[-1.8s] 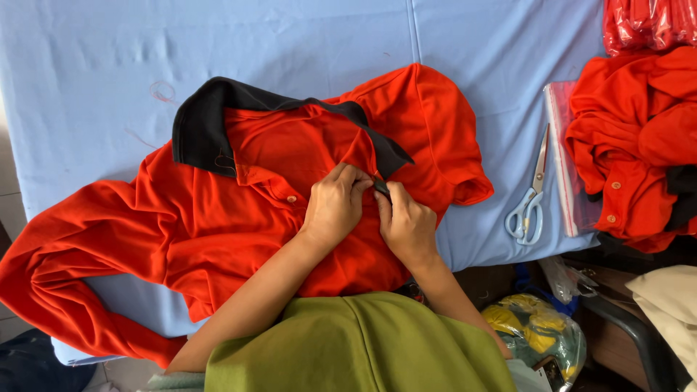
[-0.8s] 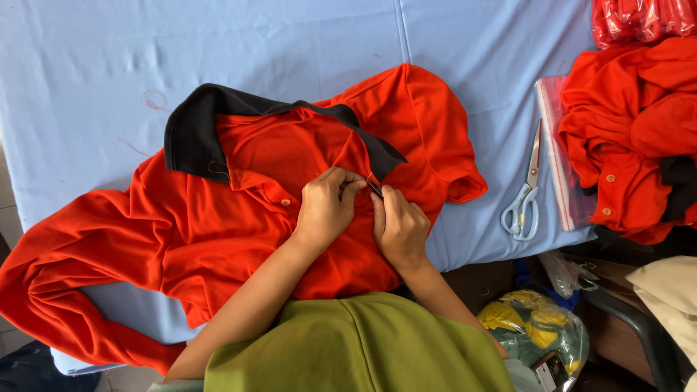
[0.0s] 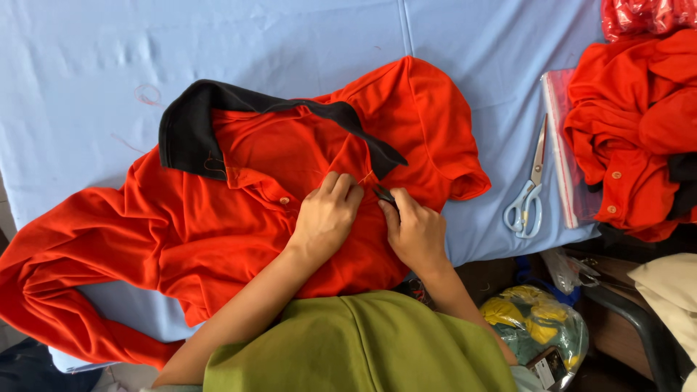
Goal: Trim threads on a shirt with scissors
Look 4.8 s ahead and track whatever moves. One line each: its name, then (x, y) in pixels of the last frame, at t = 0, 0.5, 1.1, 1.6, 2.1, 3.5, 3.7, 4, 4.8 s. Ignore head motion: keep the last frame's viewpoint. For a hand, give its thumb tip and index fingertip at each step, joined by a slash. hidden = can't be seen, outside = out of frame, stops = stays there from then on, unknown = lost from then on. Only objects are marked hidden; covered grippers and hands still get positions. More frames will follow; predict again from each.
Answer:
small dark thread snips: (386, 196) (389, 200) (387, 199) (402, 195) (398, 197) (407, 195) (403, 188) stops
left hand: (358, 190)/(354, 195) (354, 189)/(351, 194) (361, 194)/(354, 196) (377, 177)/(374, 174) (369, 182)/(368, 185) (31, 318)/(57, 322) unknown
right hand: (382, 200)/(392, 198) (385, 206)/(392, 204) (384, 206)/(392, 206) (396, 199)/(398, 202) (393, 202)/(397, 203) (389, 187)/(389, 188) (382, 185)/(384, 191) stops

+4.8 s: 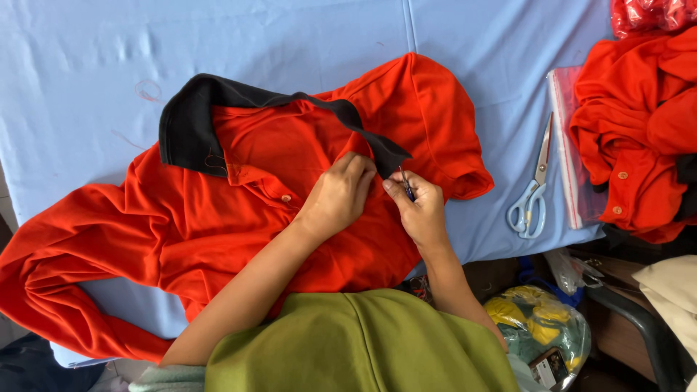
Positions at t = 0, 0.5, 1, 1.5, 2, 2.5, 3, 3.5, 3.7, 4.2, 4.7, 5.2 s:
small dark thread snips: (407, 186) (388, 187) (383, 185) (383, 183) (413, 190) (398, 193) (377, 205) (386, 199) (394, 195) (392, 196) (389, 185) (397, 191)
left hand: (374, 171)/(373, 169) (368, 169)/(368, 170) (370, 171)/(370, 171) (371, 172)/(370, 172) (351, 181)/(351, 181) (363, 189)/(353, 195) (362, 188)/(350, 195) (344, 179)/(345, 188) (329, 164)/(329, 167) (343, 169)/(338, 170) (330, 164)/(328, 163) (324, 205)/(322, 200)
right hand: (384, 183)/(385, 185) (381, 192)/(391, 193) (380, 192)/(392, 191) (382, 188)/(390, 194) (392, 189)/(396, 191) (384, 191)/(392, 197) (377, 213)/(386, 209) (381, 204)/(387, 210) (389, 198)/(395, 209) (387, 199)/(394, 208) (368, 184)/(386, 189) (375, 186)/(395, 194)

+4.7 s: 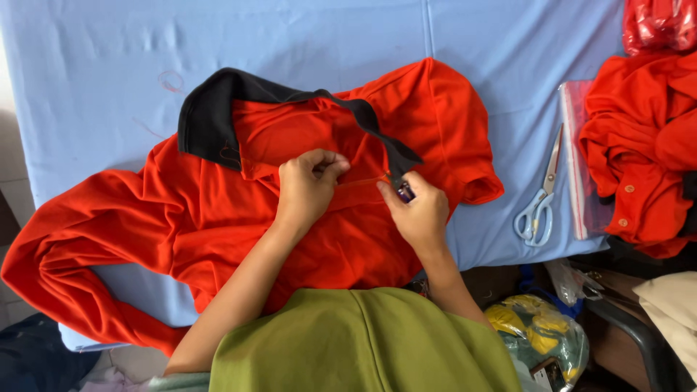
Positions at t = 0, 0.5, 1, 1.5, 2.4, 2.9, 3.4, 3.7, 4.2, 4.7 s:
small dark thread snips: (401, 187) (408, 194) (395, 201) (353, 213) (367, 201) (383, 187) (370, 172) (332, 173) (363, 145) (364, 157)
left hand: (344, 164)/(342, 162) (336, 204)/(334, 198) (328, 204)/(325, 209) (327, 202)/(320, 211) (288, 200)/(295, 208) (40, 297)/(38, 305) outside (287, 224)/(288, 210) (303, 219)/(285, 175) (260, 198)/(277, 197)
right hand: (380, 186)/(398, 192) (387, 188)/(406, 197) (369, 201)/(395, 187) (349, 221)/(356, 213) (363, 209)/(366, 209) (385, 195)/(381, 210) (368, 176)/(358, 179) (302, 177)/(302, 162) (333, 142)/(334, 142) (337, 155)/(344, 158)

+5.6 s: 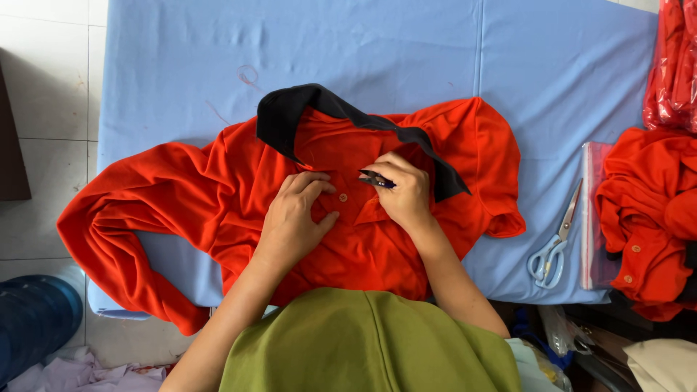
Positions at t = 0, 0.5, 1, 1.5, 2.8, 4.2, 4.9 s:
small dark thread snips: (377, 180) (432, 225) (487, 288) (370, 204) (385, 196) (369, 184) (334, 162)
left hand: (331, 215)/(330, 194) (335, 203)/(332, 193) (342, 192)/(342, 197) (338, 194)/(332, 198) (323, 131)/(322, 133) (321, 146)/(311, 147) (319, 146)/(310, 147)
right hand: (364, 169)/(361, 173) (413, 222)/(418, 240) (457, 290)/(458, 295) (365, 208)/(367, 201) (374, 197)/(371, 204) (358, 189)/(366, 185) (332, 169)/(345, 173)

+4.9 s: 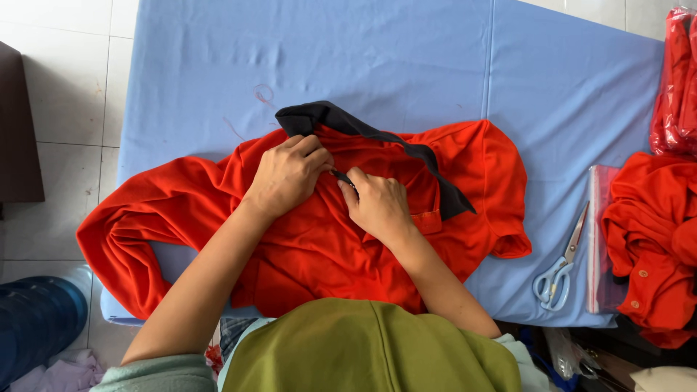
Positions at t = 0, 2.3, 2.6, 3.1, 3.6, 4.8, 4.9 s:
small dark thread snips: (343, 179) (381, 161) (369, 161) (365, 173) (342, 171) (386, 189) (361, 190)
right hand: (342, 186)/(354, 189) (377, 162)/(365, 167) (368, 167)/(361, 171) (352, 175)/(357, 174) (338, 179)/(348, 175) (357, 192)/(362, 182) (342, 204)/(355, 194)

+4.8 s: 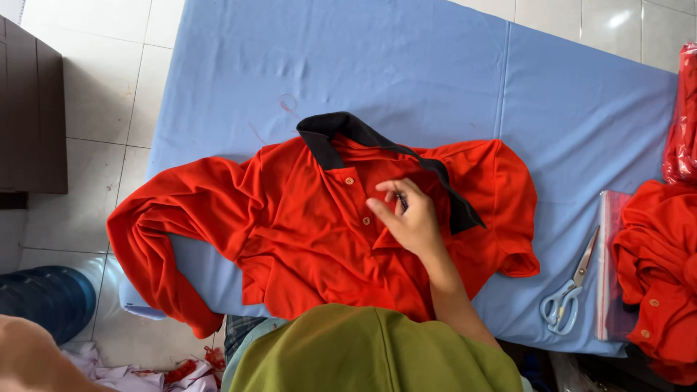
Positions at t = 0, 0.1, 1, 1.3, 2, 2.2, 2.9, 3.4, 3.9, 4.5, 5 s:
small dark thread snips: (401, 199) (377, 199) (334, 153) (324, 154) (324, 155) (323, 154) (361, 160) (375, 168) (362, 176) (380, 170) (353, 220)
left hand: (3, 333)/(12, 328) (14, 273)/(39, 292) (306, 140)/(313, 140) (304, 143)/(311, 131) (305, 143)/(308, 130) (304, 142)/(308, 129) (301, 137)/(303, 133) (311, 175)/(305, 140) (300, 117)/(293, 111) outside (267, 153)/(252, 140)
right hand: (372, 200)/(378, 191) (357, 211)/(370, 202) (324, 157)/(328, 160) (318, 160)/(322, 164) (318, 157)/(319, 163) (317, 155)/(319, 164) (351, 155)/(345, 162) (350, 163)/(345, 155) (341, 170)/(336, 166) (359, 158)/(356, 157) (335, 218)/(337, 211)

